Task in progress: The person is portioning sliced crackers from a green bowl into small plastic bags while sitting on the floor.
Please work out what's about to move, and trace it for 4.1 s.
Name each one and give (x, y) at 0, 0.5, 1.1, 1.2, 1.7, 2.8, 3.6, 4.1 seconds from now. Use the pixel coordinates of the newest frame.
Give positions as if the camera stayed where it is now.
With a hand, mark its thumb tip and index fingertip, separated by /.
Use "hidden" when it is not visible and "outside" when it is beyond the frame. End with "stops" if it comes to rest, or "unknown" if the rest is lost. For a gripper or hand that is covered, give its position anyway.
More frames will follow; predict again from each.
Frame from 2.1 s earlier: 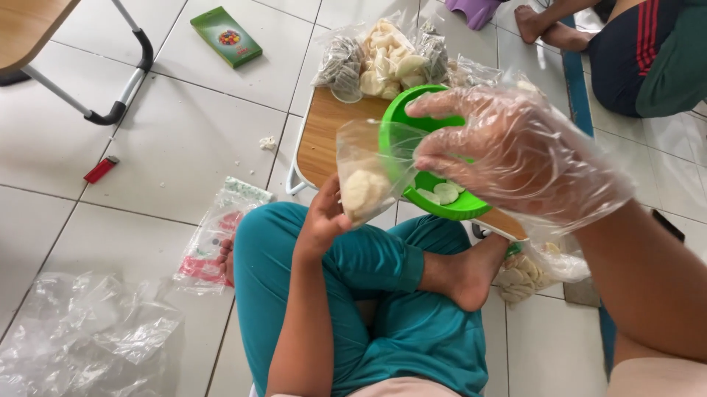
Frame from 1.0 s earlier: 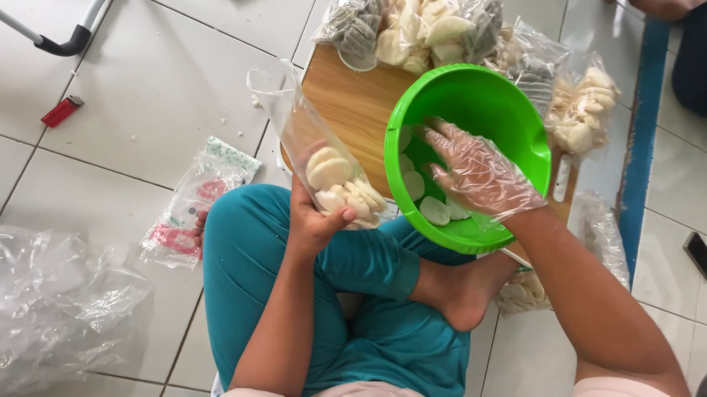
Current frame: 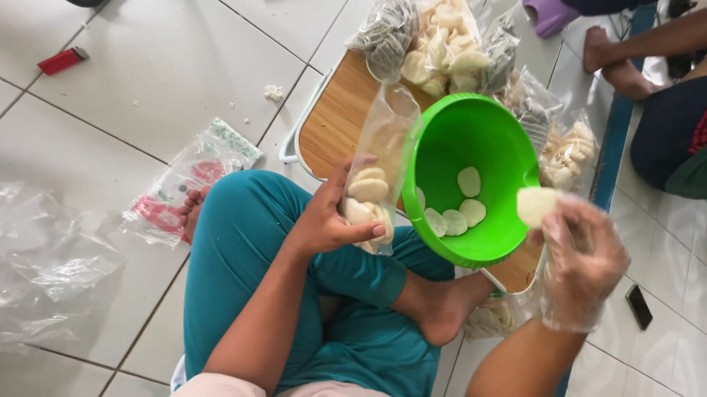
small clear plastic bag of crackers: (376, 182) (429, 249) (443, 278) (439, 277) (428, 283) (427, 281) (444, 301) (460, 334)
round white cracker slice: (538, 206) (554, 267) (542, 275) (512, 270) (489, 263) (427, 280) (426, 300) (440, 333)
left hand: (383, 234)/(374, 162) (406, 295)/(434, 238) (415, 323)/(442, 259) (415, 323)/(442, 256) (415, 330)/(442, 252) (433, 322)/(452, 252) (439, 336)/(469, 263) (448, 354)/(485, 286)
right hand: (546, 220)/(556, 202) (620, 301)/(580, 268) (599, 312)/(557, 270) (563, 303)/(531, 266) (495, 281)/(496, 263) (436, 262)/(438, 259) (430, 306)/(440, 295) (451, 342)/(466, 330)

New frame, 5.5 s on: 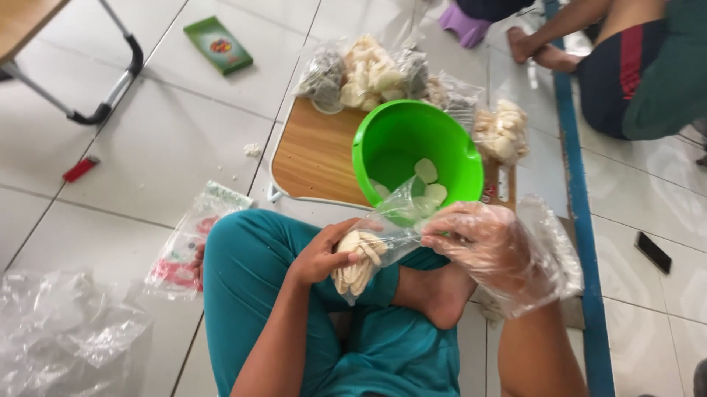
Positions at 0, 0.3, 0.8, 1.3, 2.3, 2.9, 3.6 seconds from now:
small clear plastic bag of crackers: (378, 243) (372, 237) (369, 248) (375, 250) (342, 236) (344, 228) (369, 231)
left hand: (363, 259)/(379, 226) (360, 252)/(375, 227) (348, 247)/(372, 233) (350, 236)/(370, 231) (340, 252)/(340, 222) (348, 262)/(339, 223) (338, 265)/(348, 234)
right hand: (428, 237)/(422, 234) (424, 241)/(432, 228) (434, 251)/(438, 239) (427, 257)/(430, 234) (375, 225)/(388, 208) (376, 220)/(382, 208) (425, 207)/(430, 196)

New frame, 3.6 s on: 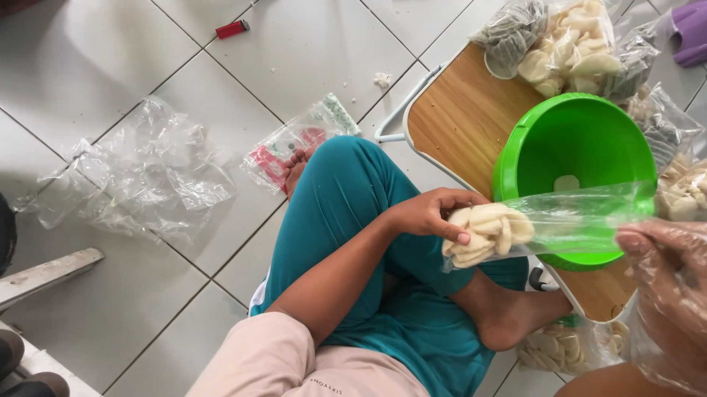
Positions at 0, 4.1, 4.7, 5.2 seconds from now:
small clear plastic bag of crackers: (525, 227) (514, 142) (515, 138) (497, 138)
left hand: (466, 241)/(489, 216) (454, 165)/(457, 135) (456, 161)/(459, 133) (452, 160)/(456, 129)

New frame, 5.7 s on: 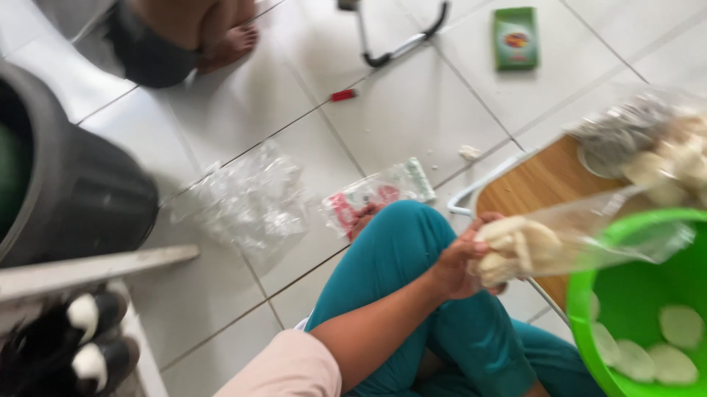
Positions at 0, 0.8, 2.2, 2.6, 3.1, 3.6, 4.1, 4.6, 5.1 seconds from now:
small clear plastic bag of crackers: (552, 240) (488, 246) (502, 228) (519, 230) (530, 266) (455, 232) (466, 215) (473, 226) (460, 222)
oval white cracker slice: (682, 326) (682, 326) (642, 315) (684, 342) outside outside outside outside outside
left hand: (486, 245)/(502, 214) (463, 252)/(500, 237) (454, 241)/(489, 223) (471, 242)/(494, 222) (482, 269)/(499, 239) (434, 231)/(471, 231) (445, 228)/(483, 227) (452, 237)/(491, 236) (439, 236)/(480, 227)
right hand: (613, 267)/(605, 281) outside (640, 312)/(634, 301) (678, 338)/(682, 325) outside outside outside outside outside

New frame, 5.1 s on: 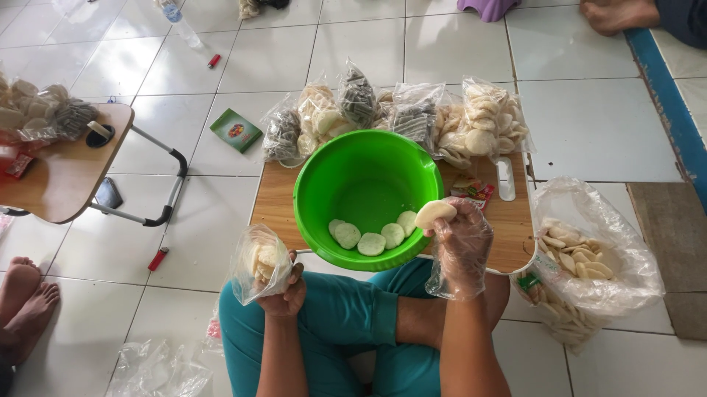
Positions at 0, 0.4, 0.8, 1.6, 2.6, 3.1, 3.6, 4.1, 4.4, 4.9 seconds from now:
small clear plastic bag of crackers: (263, 266) (266, 268) (285, 270) (291, 282) (298, 270) (289, 268) (305, 248) (343, 235) (337, 233) (316, 251)
oval white cracker slice: (434, 214) (435, 215) (442, 213) (405, 232) (402, 228) (385, 132) (341, 246) (425, 187) (404, 195) (354, 246)
left hand: (259, 287)/(280, 255) (257, 282)/(283, 255) (260, 278)/(284, 254) (256, 300)/(274, 247) (263, 292)/(275, 248) (263, 295)/(270, 249) (277, 282)/(278, 245) (279, 288)/(267, 252) stops
right hand: (435, 220)/(448, 205) (436, 223)/(451, 204) (443, 223)/(459, 204) (407, 242)/(422, 219) (402, 221)/(419, 190) (393, 130)/(391, 116) (351, 248)/(359, 237) (441, 197)/(429, 184) (417, 212)/(411, 190) (370, 262)/(361, 246)

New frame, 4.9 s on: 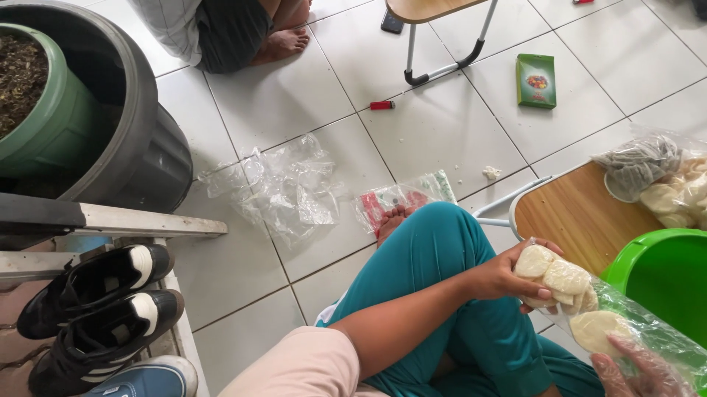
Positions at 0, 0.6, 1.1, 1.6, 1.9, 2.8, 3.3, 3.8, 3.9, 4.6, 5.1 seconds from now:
small clear plastic bag of crackers: (591, 303) (585, 303) (604, 311) (594, 309) (591, 309) (588, 314) (589, 307) (585, 301) (591, 302) (589, 309) (617, 312)
oval white cracker slice: (602, 332) (583, 324) (615, 327) (592, 313) (590, 314) (580, 316) (568, 312) (568, 306) (578, 308) (574, 315) (598, 321)
left hand: (543, 297)/(560, 255) (549, 302)/(569, 262) (553, 286)/(563, 253) (547, 276)/(558, 247) (546, 279)/(560, 249) (546, 291)/(573, 259) (554, 283)/(572, 251) (555, 282)/(558, 243) (560, 297)/(557, 241) (561, 318)/(567, 242) (555, 299)/(564, 243)
right hand: (597, 358)/(615, 343) (606, 348)/(621, 346) (631, 353)/(654, 351) (604, 332)/(626, 331) (603, 329)/(624, 327) (599, 320)/(610, 321) (595, 320)/(622, 334) (590, 310)/(600, 327) (596, 310)/(607, 324) (619, 365)/(621, 331) (670, 363)/(651, 339)

